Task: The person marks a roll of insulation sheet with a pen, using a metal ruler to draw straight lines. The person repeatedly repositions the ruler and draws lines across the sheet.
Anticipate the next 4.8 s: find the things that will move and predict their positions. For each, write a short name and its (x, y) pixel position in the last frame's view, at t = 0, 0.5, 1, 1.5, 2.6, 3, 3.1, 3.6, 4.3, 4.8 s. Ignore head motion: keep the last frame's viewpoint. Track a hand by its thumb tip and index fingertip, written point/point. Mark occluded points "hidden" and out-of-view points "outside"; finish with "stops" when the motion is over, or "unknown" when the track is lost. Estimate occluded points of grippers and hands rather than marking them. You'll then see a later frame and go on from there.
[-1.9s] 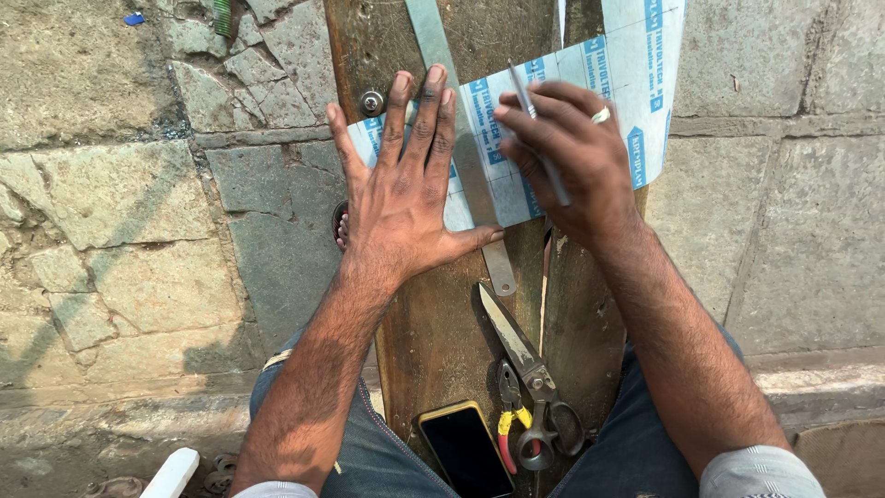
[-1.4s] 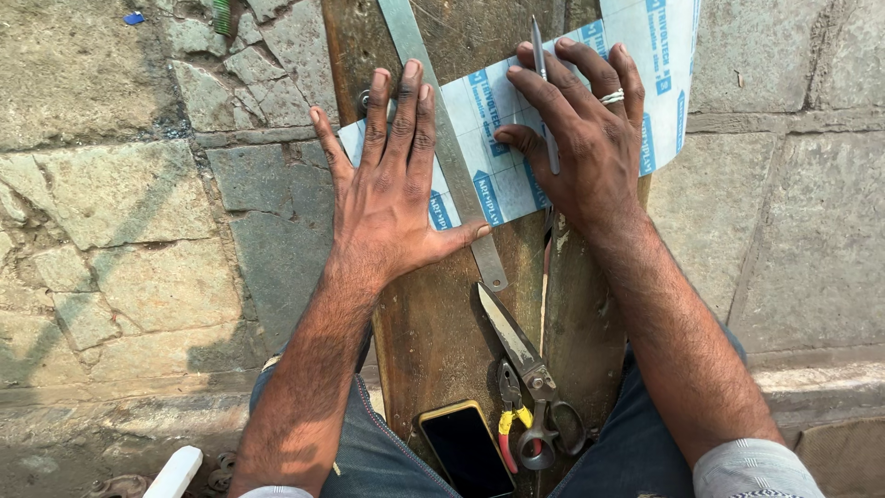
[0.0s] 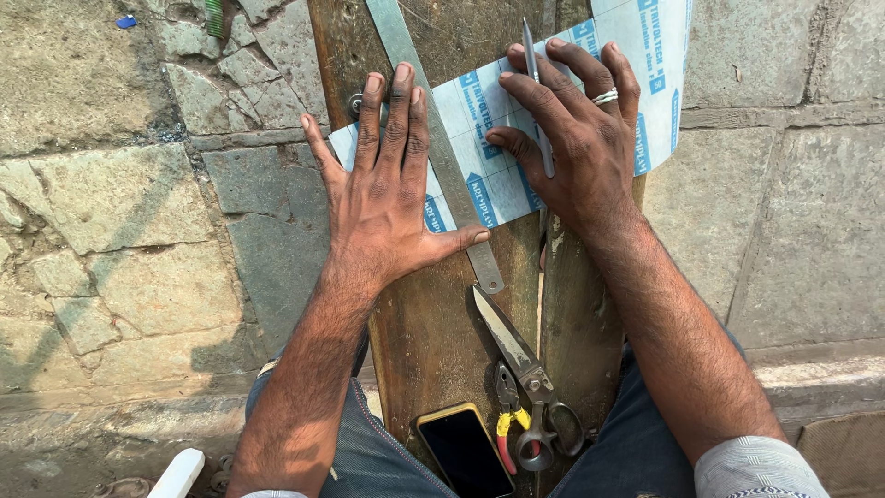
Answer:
silver-grey pen: (538, 97) (538, 97) (550, 110) (491, 134) (518, 93) stops
left hand: (483, 245)/(416, 99) (483, 244)/(417, 98) (486, 247)/(413, 94) (483, 241)/(419, 92) (482, 246)/(406, 101) (478, 248)/(398, 110) stops
right hand: (488, 135)/(506, 81) (488, 135)/(505, 82) (518, 120)/(519, 80) (476, 127)/(472, 108) (477, 154)/(489, 93) (477, 148)/(494, 81) stops

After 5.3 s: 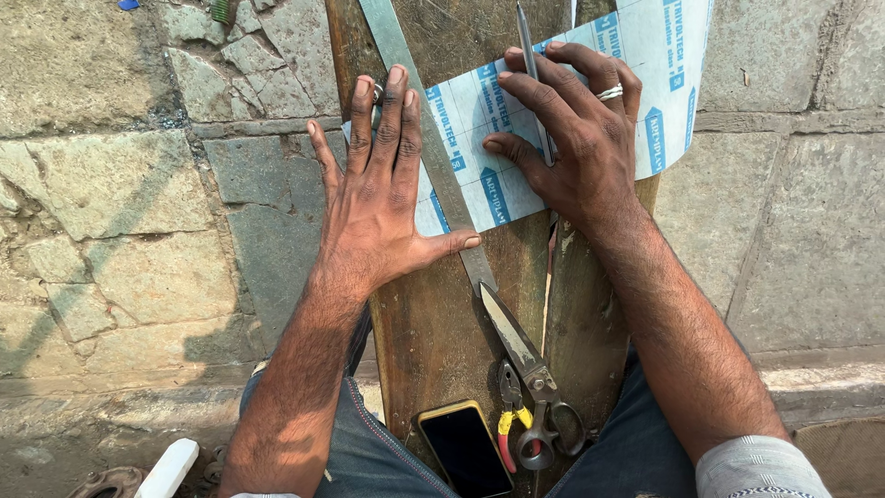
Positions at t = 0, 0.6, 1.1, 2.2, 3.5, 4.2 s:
silver-grey pen: (534, 83) (534, 84) (533, 84) (492, 133) (526, 173) (502, 146)
right hand: (485, 143)/(505, 79) (487, 143)/(506, 80) (485, 144)/(505, 83) (477, 126)/(470, 106) (490, 160)/(485, 167) (466, 134)/(465, 124)

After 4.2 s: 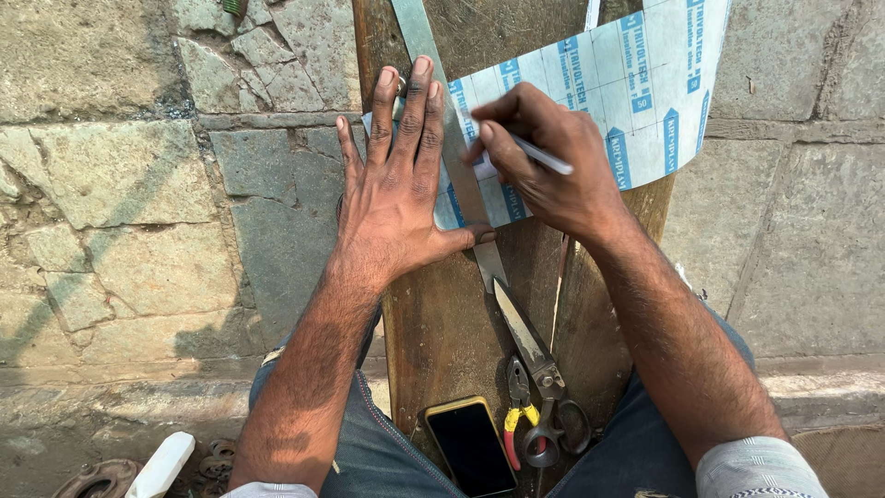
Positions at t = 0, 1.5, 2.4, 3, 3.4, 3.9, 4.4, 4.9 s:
silver-grey pen: (520, 142) (547, 142) (544, 157) stops
right hand: (486, 129)/(483, 121) (525, 168)/(519, 130) (488, 201)/(504, 150) (489, 199)/(504, 150) (490, 200)/(504, 152) (489, 200)/(504, 151) (491, 208)/(502, 153) (487, 210)/(503, 153)

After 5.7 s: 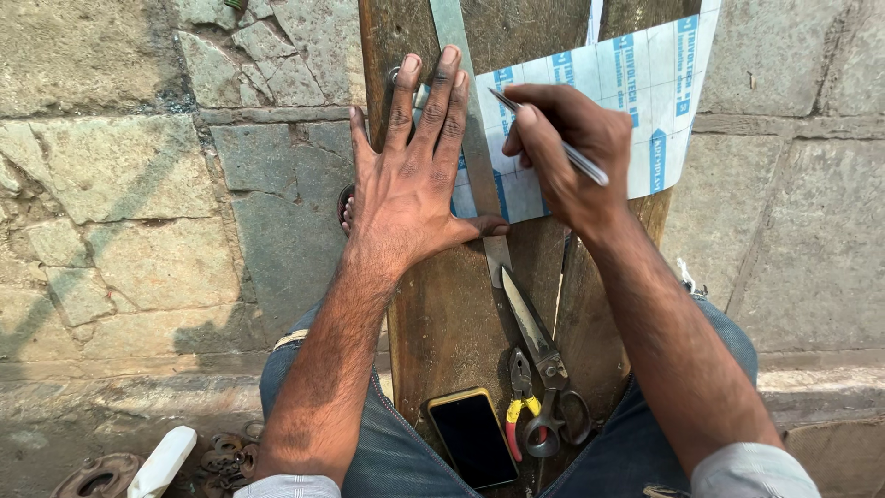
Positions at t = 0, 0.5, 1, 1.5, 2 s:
metal ruler: (474, 134) (472, 133) (471, 135) (457, 128) (460, 130)
silver-grey pen: (549, 136) (536, 128) (548, 150) (568, 161) (568, 157)
left hand: (497, 241)/(460, 80) (498, 242)/(456, 81) (497, 242)/(454, 84) (494, 245)/(436, 81) (493, 247)/(444, 79)
right hand: (526, 104)/(512, 92) (511, 101)/(498, 101) (516, 116)/(505, 126) (521, 179)/(544, 130) (523, 175)/(546, 130)

